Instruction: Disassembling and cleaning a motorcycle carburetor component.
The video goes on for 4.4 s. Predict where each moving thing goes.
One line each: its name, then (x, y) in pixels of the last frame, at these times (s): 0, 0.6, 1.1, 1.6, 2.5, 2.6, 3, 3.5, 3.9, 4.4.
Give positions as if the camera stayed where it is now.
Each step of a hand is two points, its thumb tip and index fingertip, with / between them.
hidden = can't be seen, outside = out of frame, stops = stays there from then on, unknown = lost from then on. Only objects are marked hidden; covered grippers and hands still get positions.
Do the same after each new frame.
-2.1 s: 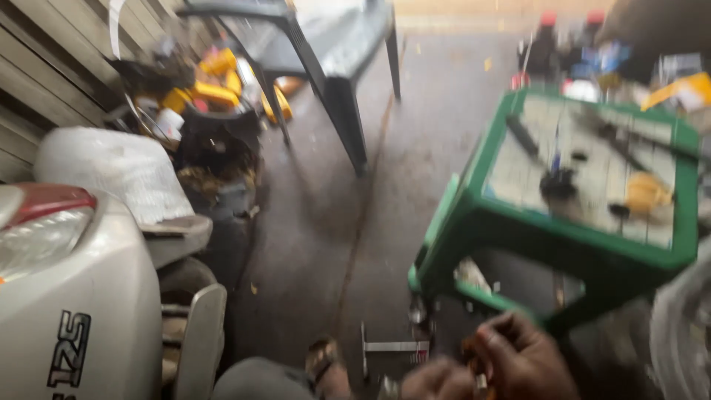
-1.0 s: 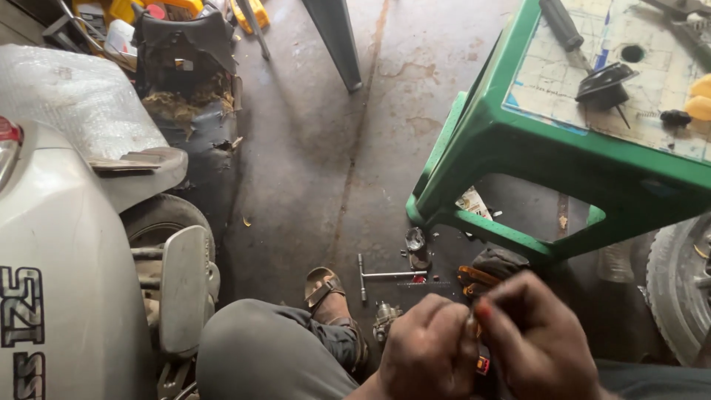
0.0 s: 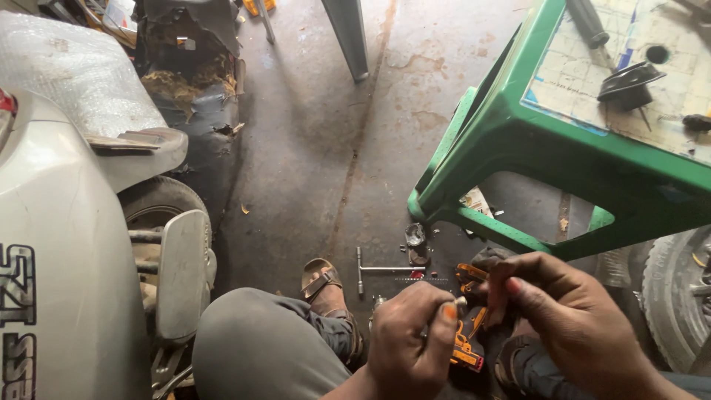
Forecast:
small brass carburetor jet: (460, 301) (458, 297) (451, 301) (450, 302) (448, 299) (444, 295) (443, 295) (449, 299) (445, 290) (450, 300)
small piece of red sandpaper: (497, 296) (479, 302) (471, 294) (467, 283) (461, 289) (453, 294) (453, 289) (462, 295) (483, 286) (455, 283)
left hand: (451, 306)/(453, 308) (451, 301)/(455, 298) (442, 304)/(452, 304) (442, 305)/(451, 297) (444, 306)/(448, 300) (439, 301)/(449, 301) (437, 299)/(451, 300) (440, 303)/(451, 303) (440, 299)/(441, 289) (450, 311)/(450, 301)
right hand: (516, 285)/(496, 277) (498, 302)/(492, 301) (483, 316)/(486, 286) (478, 310)/(477, 279) (478, 304)/(468, 291) (474, 308)/(463, 299) (470, 305)/(459, 284) (475, 300)/(466, 286) (487, 295)/(485, 285) (469, 323)/(466, 302)

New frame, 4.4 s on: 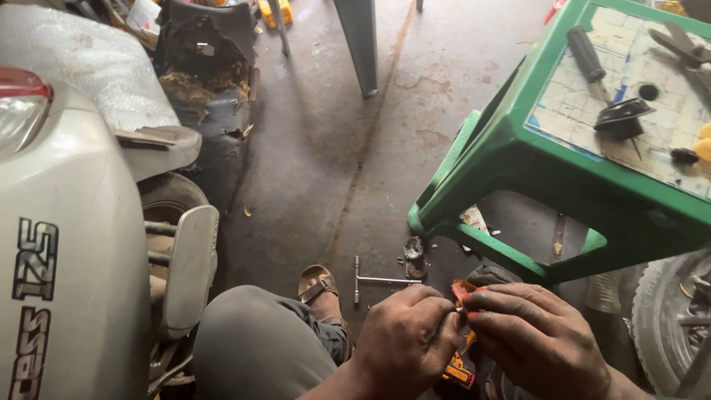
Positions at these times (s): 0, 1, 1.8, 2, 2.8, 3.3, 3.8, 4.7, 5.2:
small piece of red sandpaper: (463, 291) hidden (466, 316) (461, 319) hidden hidden hidden hidden hidden
left hand: (458, 318)/(458, 309) (453, 317)/(450, 313) (461, 323)/(451, 309) (458, 323)/(447, 316) (455, 332)/(459, 322) (444, 321)/(437, 319) (452, 318)/(444, 313) (461, 329)/(455, 316) (450, 328)/(440, 326)
right hand: (475, 331)/(474, 310) (463, 326)/(466, 303) (468, 319)/(461, 307) (463, 322)/(460, 310) (469, 322)/(466, 337) (461, 325)/(456, 309) (464, 314)/(455, 308) (476, 329)/(475, 323) (477, 338)/(465, 329)

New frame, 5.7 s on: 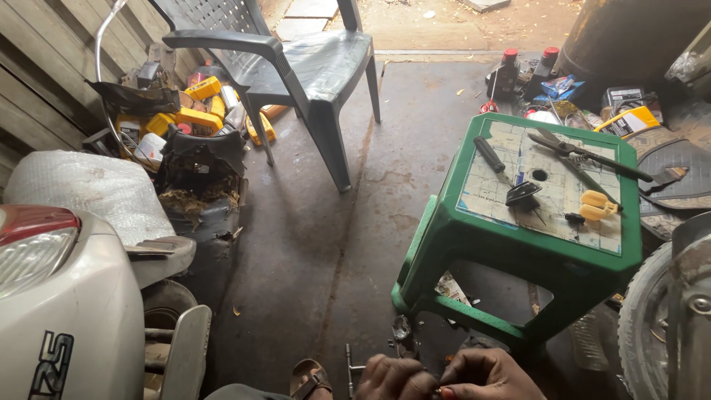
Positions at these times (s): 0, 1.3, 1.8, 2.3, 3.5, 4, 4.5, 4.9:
left hand: (437, 390)/(426, 381) (433, 398)/outside outside/(426, 397) outside/(429, 395) outside outside outside/(435, 392) outside
right hand: (449, 389)/(449, 383) outside/(449, 397) outside/(447, 398) outside/(448, 396) outside outside outside/(452, 392) outside

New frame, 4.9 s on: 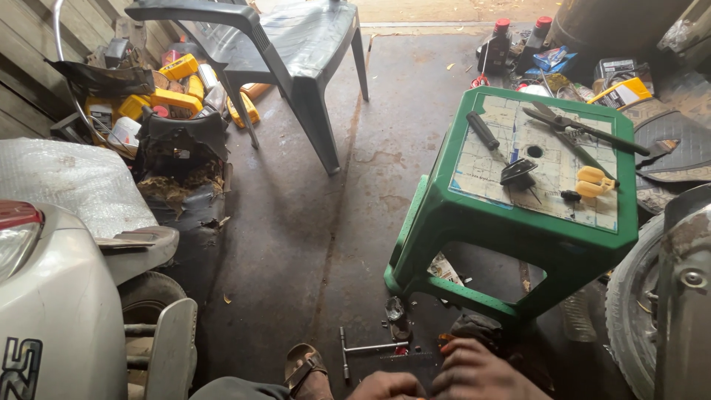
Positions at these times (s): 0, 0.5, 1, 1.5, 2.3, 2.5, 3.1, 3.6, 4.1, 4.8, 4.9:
small brass carburetor jet: hidden (440, 394) (441, 399) (440, 399) (438, 398) (439, 380) (434, 372) (425, 360) (424, 363) (429, 364) (430, 365)
small piece of red sandpaper: hidden hidden hidden outside hidden hidden hidden (445, 358) (466, 367) (475, 375) (475, 372)
left hand: (418, 397)/(412, 397) outside/(431, 384) outside/(430, 399) outside/(433, 396) outside (431, 391)/(433, 388) (428, 383)/(429, 376) (417, 364)/(417, 367) (417, 368)/(415, 364) (424, 375)/(419, 362) (424, 377)/(419, 363)
right hand: outside/(438, 395) outside/(453, 398) outside/(449, 399) outside/(459, 399) outside/(447, 395) outside/(456, 383) (458, 397)/(456, 384) (458, 370)/(453, 348) (486, 384)/(475, 360) (492, 380)/(482, 358) (493, 375)/(483, 355)

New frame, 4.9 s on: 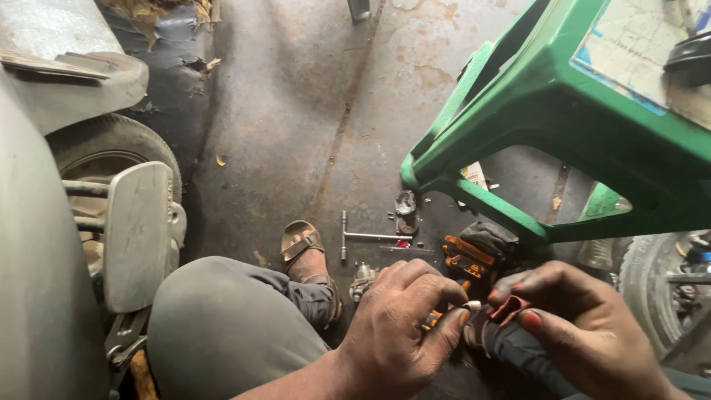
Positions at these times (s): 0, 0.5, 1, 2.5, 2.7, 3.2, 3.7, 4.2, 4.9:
small brass carburetor jet: (472, 306) (476, 309) hidden hidden (487, 331) (493, 328) (495, 334) (486, 322) (485, 314)
small piece of red sandpaper: (507, 310) (494, 307) (469, 322) (488, 313) (493, 341) (507, 334) (516, 332) (507, 316) (500, 302)
left hand: (461, 317)/(459, 301) (465, 323)/(460, 305) (459, 319)/(456, 305) (481, 335)/(459, 323) (480, 342)/(466, 331) (489, 341)/(476, 330) (481, 345)/(471, 336) (474, 329)/(464, 326) (477, 319)/(468, 318)
right hand: (530, 318)/(521, 294) (515, 317)/(506, 291) (484, 315)/(470, 300) (500, 297)/(500, 288) (500, 319)/(508, 309) (508, 327)/(514, 311) (513, 326)/(514, 317) (495, 315)/(515, 304) (514, 311)/(515, 302)

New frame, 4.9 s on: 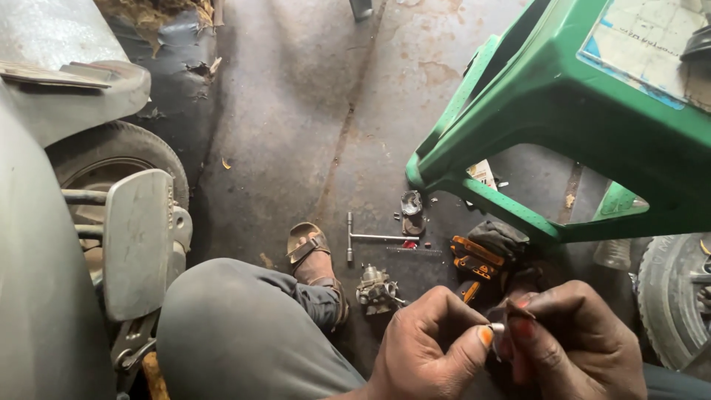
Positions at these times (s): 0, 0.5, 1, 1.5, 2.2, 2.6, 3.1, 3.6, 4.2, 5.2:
small brass carburetor jet: (495, 328) (501, 330) (493, 333) (498, 344) (518, 377) (511, 369) (514, 363) (512, 358) (509, 352) (487, 330)
small piece of red sandpaper: (511, 314) (513, 308) (505, 325) (509, 352) (524, 356) (512, 361) (523, 356) (510, 342) (530, 353) (491, 339)
left hand: (486, 333)/(478, 331) (497, 342)/(478, 331) (477, 349)/(481, 344) (492, 365)/(494, 361) (496, 387)/(498, 372) (513, 372)/(497, 365) (504, 366)/(497, 367) (505, 367)/(505, 365) (492, 349)/(495, 349) (486, 334)/(477, 334)
right hand: (526, 324)/(527, 315) (524, 322)/(525, 310) (519, 320)/(520, 310) (517, 335)/(535, 328) (536, 342)/(525, 322) (523, 354)/(529, 340) (521, 360)/(531, 352) (508, 338)/(519, 339) (526, 356)/(532, 347) (504, 342)/(506, 331)

